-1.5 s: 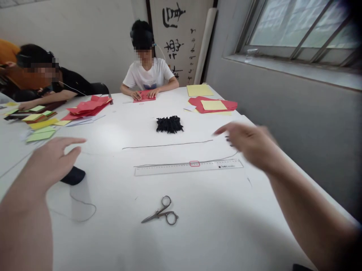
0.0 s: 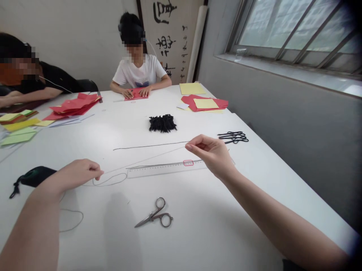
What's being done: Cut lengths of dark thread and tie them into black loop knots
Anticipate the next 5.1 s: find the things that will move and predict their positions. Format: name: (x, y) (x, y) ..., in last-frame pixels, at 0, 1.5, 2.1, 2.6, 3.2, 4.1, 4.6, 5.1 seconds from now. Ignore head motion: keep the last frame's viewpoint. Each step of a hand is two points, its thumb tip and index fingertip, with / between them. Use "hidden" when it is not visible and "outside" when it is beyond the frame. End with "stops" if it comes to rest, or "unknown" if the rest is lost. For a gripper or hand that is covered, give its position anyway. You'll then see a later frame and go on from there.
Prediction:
cut length of dark thread: (178, 163) (189, 160) (157, 176) (158, 174) (158, 174) (155, 172) (154, 173) (158, 178)
left hand: (112, 143)/(113, 147) (160, 175)/(155, 183) (157, 171)/(156, 179) (161, 174)/(157, 186) (162, 172)/(164, 181) (160, 172)/(162, 181) (158, 172)/(159, 183) (164, 179)/(163, 188)
right hand: (186, 146)/(189, 149) (229, 150)/(232, 151) (165, 177)/(164, 181) (169, 171)/(170, 174) (167, 174)/(166, 173) (168, 167)/(166, 172) (164, 165)/(161, 170) (171, 170)/(167, 174)

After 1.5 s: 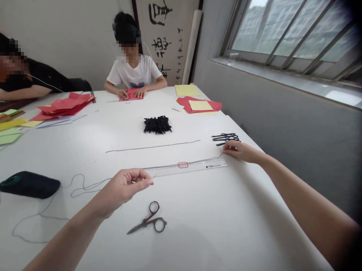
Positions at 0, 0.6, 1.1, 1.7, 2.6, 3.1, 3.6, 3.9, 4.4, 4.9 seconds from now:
cut length of dark thread: (184, 163) (148, 183) (149, 180) (149, 180) (146, 178) (146, 179) (149, 184) stops
left hand: (153, 179)/(148, 188) (150, 175)/(149, 184) (153, 179)/(149, 191) (155, 177)/(157, 186) (153, 177)/(155, 186) (151, 176)/(152, 188) (157, 184)/(156, 193) (158, 183)/(157, 193) (158, 184)/(157, 194) (157, 182)/(157, 190)
right hand: (223, 152)/(225, 153) (158, 183)/(157, 186) (162, 175)/(162, 178) (160, 179)/(158, 178) (161, 171)/(159, 177) (157, 169)/(154, 174) (164, 174)/(160, 179) (165, 177)/(161, 181) (165, 179)/(162, 183) (170, 164)/(158, 164)

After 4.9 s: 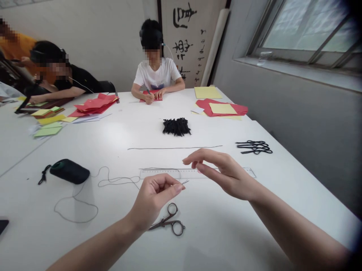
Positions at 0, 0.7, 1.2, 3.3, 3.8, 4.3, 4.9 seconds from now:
cut length of dark thread: (180, 184) (183, 164) (197, 182) (233, 170) (233, 172) (226, 178) (225, 182)
left hand: (183, 183)/(182, 192) (169, 171)/(169, 178) unknown
right hand: (198, 167)/(185, 165) (215, 143)/(217, 149) (266, 147)/(274, 155) (295, 146)/(312, 147) (293, 150)/(302, 153) (273, 161)/(285, 161) (182, 225)/(171, 218)

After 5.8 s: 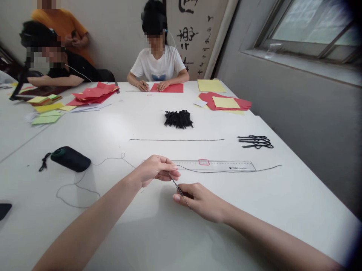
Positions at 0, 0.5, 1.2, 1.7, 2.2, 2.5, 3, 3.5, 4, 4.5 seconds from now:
small metal scissors: (180, 190) (178, 208) (175, 211) stops
cut length of dark thread: (226, 172) (227, 172) (213, 170) (179, 139) (195, 153) (195, 156) (195, 157) (196, 157) (195, 159) (191, 159)
left hand: (180, 167)/(176, 170) (180, 167)/(177, 172) (167, 160)/(166, 163) (136, 143)/(134, 144) (145, 157)/(145, 159) (141, 159)/(145, 159) (148, 167)/(146, 159) (148, 165)/(145, 160) (148, 165)/(145, 159) (157, 161)/(155, 152)
right hand: (173, 197)/(191, 201) (187, 216)/(186, 214) (193, 165)/(193, 170) (224, 138)/(225, 143) (243, 149)/(244, 153) (244, 153)/(245, 156) (245, 153)/(246, 157) (247, 155)/(248, 159) (250, 159)/(251, 162) (239, 154)/(240, 158)

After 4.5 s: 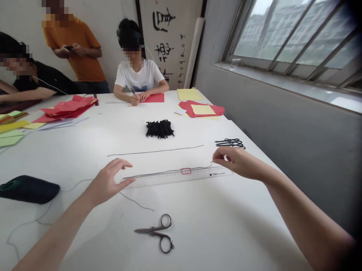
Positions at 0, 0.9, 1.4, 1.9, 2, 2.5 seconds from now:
cut length of dark thread: (171, 171) (158, 154) (156, 154) (157, 155) (156, 154) (156, 152)
left hand: (135, 178)/(134, 168) (110, 161)/(109, 163) (103, 159)/(104, 157) (107, 157)/(108, 159) stops
right hand: (214, 161)/(216, 164) (202, 147)/(202, 149) (198, 151)/(200, 153) (198, 151)/(200, 153) (198, 151)/(200, 152) (201, 146)/(201, 146)

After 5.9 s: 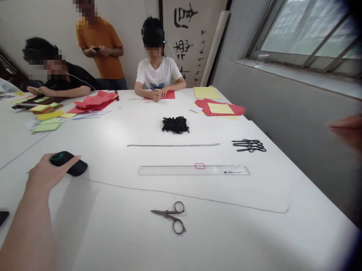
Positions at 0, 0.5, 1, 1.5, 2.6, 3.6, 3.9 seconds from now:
long strand of dark thread: hidden (185, 180) (186, 147) (188, 165) stops
left hand: (82, 156)/(58, 158) (183, 152)/(191, 148) (130, 151)/(127, 151) (144, 165)/(141, 168) stops

